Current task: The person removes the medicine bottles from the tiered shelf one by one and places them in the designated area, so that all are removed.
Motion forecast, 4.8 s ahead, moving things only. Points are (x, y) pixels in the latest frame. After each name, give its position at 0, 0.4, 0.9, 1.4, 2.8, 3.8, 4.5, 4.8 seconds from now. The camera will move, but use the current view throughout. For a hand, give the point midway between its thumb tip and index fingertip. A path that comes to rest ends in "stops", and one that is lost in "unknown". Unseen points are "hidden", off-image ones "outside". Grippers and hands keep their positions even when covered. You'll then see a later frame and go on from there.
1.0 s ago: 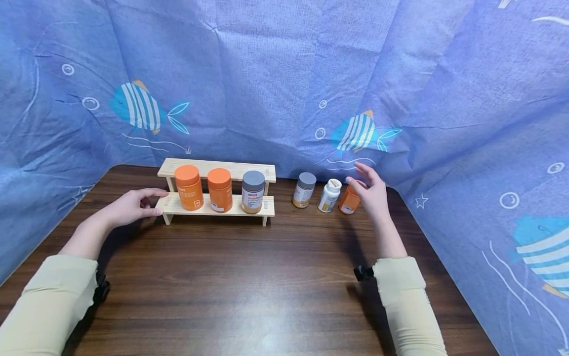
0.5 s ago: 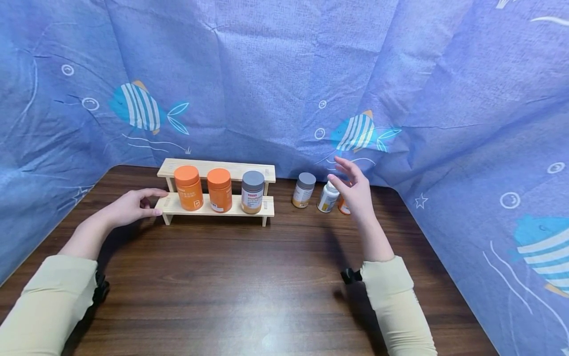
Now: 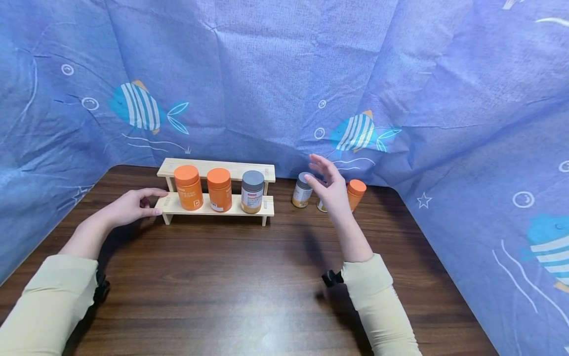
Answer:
gray-lidded medicine bottle: (252, 192) (252, 192) (252, 192) (253, 193) (257, 190) (285, 191) (300, 201) (302, 206)
right hand: (309, 165) (288, 169) (266, 176) (254, 180) (257, 177) (287, 179) (304, 190) (307, 194)

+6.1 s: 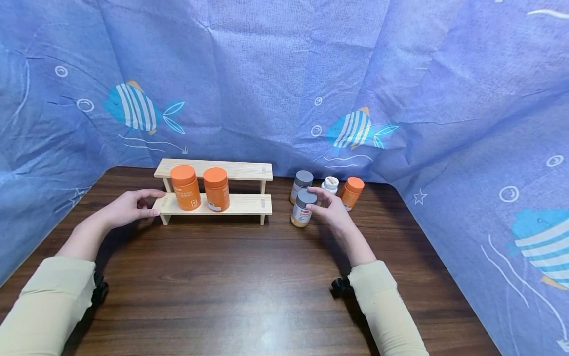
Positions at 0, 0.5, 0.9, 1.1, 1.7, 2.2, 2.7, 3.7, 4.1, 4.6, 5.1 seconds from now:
orange bottle with white label: (217, 189) (217, 189) (217, 189) (217, 189) (217, 189) (217, 189) (217, 189) (218, 190) (218, 189) (219, 188) (228, 188)
right hand: (308, 197) (310, 190) (306, 183) (302, 177) (279, 167) (253, 165) (231, 166) (209, 177) (209, 177) (211, 176) (220, 175)

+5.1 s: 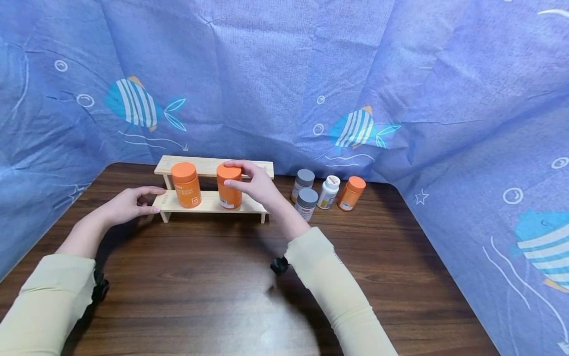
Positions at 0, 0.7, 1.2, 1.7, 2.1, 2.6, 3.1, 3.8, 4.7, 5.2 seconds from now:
orange bottle with white label: (229, 186) (248, 188) (266, 189) (286, 188) (303, 189) (322, 191) (335, 197) (336, 203) (330, 210) (330, 211)
right hand: (222, 173) (242, 176) (263, 176) (285, 175) (303, 176) (324, 179) (338, 185) (339, 193) (333, 200) (333, 199)

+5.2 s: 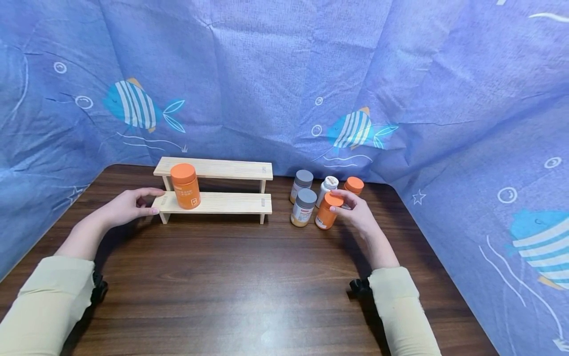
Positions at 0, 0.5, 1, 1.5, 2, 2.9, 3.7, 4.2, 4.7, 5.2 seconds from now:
right hand: (332, 199) (335, 189) (328, 179) (312, 169) (292, 161) (242, 159) (204, 166) (189, 171) (185, 173) (178, 178)

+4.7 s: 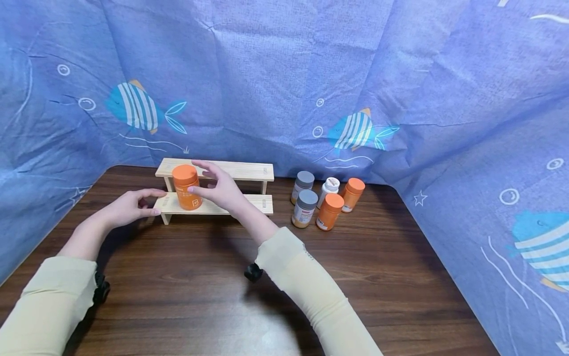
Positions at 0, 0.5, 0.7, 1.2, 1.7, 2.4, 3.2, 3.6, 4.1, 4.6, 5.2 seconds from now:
large orange medicine bottle: (187, 187) (187, 187) (187, 187) (187, 187) (189, 187) (196, 188) (211, 184) (218, 180) (228, 178) (244, 174) (264, 173)
right hand: (186, 174) (180, 179) (179, 180) (181, 178) (183, 178) (190, 177) (206, 172) (215, 168) (226, 165) (244, 160) (266, 159)

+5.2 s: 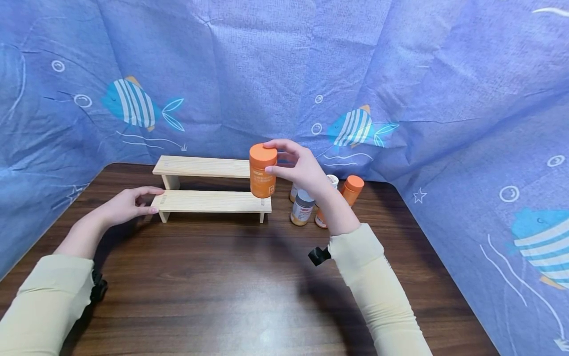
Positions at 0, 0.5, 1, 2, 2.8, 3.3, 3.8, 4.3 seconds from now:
large orange medicine bottle: (262, 171) (280, 169) (305, 169) (354, 179) (366, 193) (358, 206) (352, 211) (352, 213)
right hand: (264, 156) (284, 156) (312, 156) (365, 168) (378, 185) (368, 197) (362, 204) (361, 205)

